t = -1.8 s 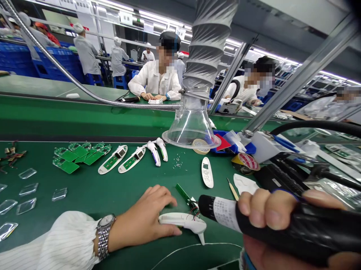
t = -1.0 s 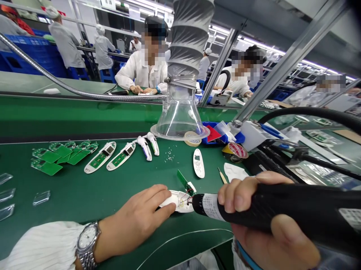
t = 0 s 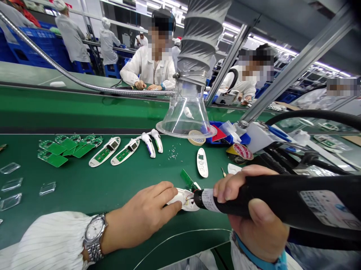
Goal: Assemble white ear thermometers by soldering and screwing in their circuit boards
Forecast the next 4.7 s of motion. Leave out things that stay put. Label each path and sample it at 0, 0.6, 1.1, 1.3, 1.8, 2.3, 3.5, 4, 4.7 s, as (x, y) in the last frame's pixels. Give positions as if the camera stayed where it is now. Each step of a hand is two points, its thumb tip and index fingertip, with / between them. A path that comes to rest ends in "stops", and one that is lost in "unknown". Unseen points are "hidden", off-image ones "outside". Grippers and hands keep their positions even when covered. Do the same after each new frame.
white ear thermometer with wired circuit board: (180, 200) (180, 200) (181, 200) (183, 200) (179, 192) (194, 186) (178, 179) (179, 181) (182, 181)
black electric screwdriver: (274, 200) (261, 174) (260, 176) (340, 215) (246, 203) (238, 189) stops
left hand: (173, 207)/(182, 204) (175, 209)/(184, 205) (173, 209)/(183, 205) (171, 208)/(181, 207) (170, 199)/(178, 189) (195, 189)/(197, 181) (190, 188)/(181, 174) (192, 188)/(182, 178) (188, 187)/(187, 174)
right hand: (255, 198)/(248, 170) (231, 173)/(231, 164) (230, 173)/(229, 161) (353, 211)/(318, 172) (241, 199)/(227, 191) (223, 195)/(224, 167) (196, 180)/(187, 182) (197, 180)/(188, 187) (201, 179)/(192, 185)

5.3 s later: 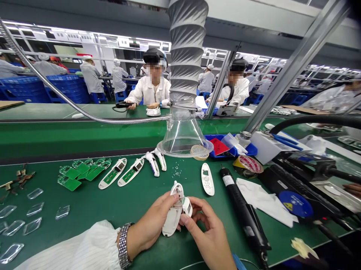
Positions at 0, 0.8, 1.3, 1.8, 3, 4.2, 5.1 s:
white ear thermometer with wired circuit board: (174, 210) (174, 211) (174, 213) (174, 215) (181, 210) (180, 217) (180, 219)
left hand: (182, 192)/(182, 201) (184, 196)/(182, 200) (183, 199)/(182, 203) (185, 196)/(183, 203) (187, 243)/(191, 210) (192, 239)/(193, 207) (187, 237)/(195, 204)
right hand: (182, 212)/(184, 201) (183, 212)/(186, 198) (182, 216)/(186, 201) (179, 216)/(183, 204) (177, 211)/(183, 201) (182, 214)/(182, 204) (184, 203)/(184, 195)

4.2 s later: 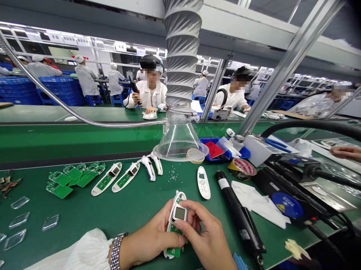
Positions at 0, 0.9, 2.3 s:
left hand: (189, 246)/(189, 212) (183, 243)/(191, 209) (183, 251)/(188, 202)
right hand: (178, 219)/(178, 209) (180, 208)/(180, 200) (185, 211)/(184, 201)

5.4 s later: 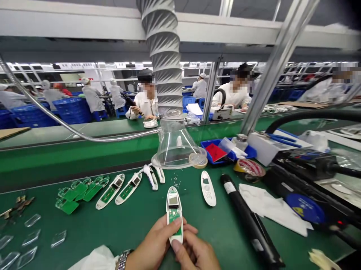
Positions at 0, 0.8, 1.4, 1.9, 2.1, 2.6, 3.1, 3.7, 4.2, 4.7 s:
white ear thermometer with wired circuit board: (174, 216) (151, 206) (152, 207) (169, 225) (178, 228) (188, 220) (186, 222) (184, 225) (182, 226) (180, 220)
cream-handled pointed tool: hidden hidden hidden hidden hidden hidden hidden hidden (281, 204) (210, 240)
left hand: (185, 215)/(186, 220) (162, 207)/(163, 206) (156, 212)/(154, 209) (168, 222)/(185, 230) (179, 224)/(198, 229) (194, 224)/(196, 228) unknown
right hand: (174, 240)/(174, 253) (183, 236)/(181, 221) outside (199, 250)/(192, 243) (202, 246)/(194, 237) unknown

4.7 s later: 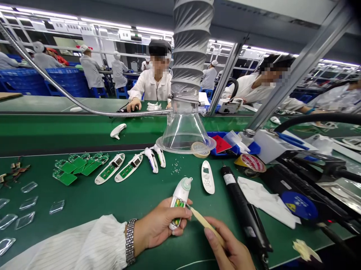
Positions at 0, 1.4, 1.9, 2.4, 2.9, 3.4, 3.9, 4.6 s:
white ear thermometer with wired circuit board: (179, 203) (179, 202) (179, 203) (180, 204) (181, 205) (183, 204) (187, 201) (177, 203)
cream-handled pointed tool: (205, 223) (199, 222) (200, 219) (199, 218) (198, 219) (200, 220) (259, 199) hidden
left hand: (193, 214)/(190, 204) (192, 205)/(190, 206) (194, 205)/(192, 205) (194, 205)/(192, 206) (194, 204)/(190, 210) (197, 206)/(192, 210) (192, 199)/(189, 206) (183, 205)/(181, 202)
right hand: (204, 233)/(200, 221) (203, 232)/(195, 220) (201, 225)/(192, 219) (200, 222)/(191, 218) (201, 222)/(193, 230) (203, 225)/(198, 237) (265, 207)/(258, 197) (250, 201)/(229, 198)

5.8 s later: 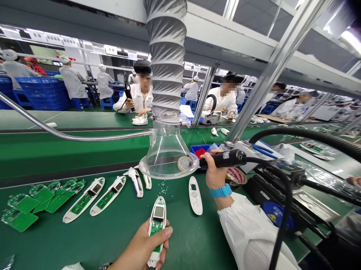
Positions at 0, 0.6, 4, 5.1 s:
white ear thermometer with wired circuit board: (157, 228) (150, 221) (162, 236) hidden
black electric screwdriver: (223, 160) (249, 190) hidden hidden
left hand: (174, 223)/(168, 225) (168, 216)/(164, 216) (168, 243)/(171, 238) unknown
right hand: (206, 154)/(212, 152) (236, 178)/(235, 175) unknown

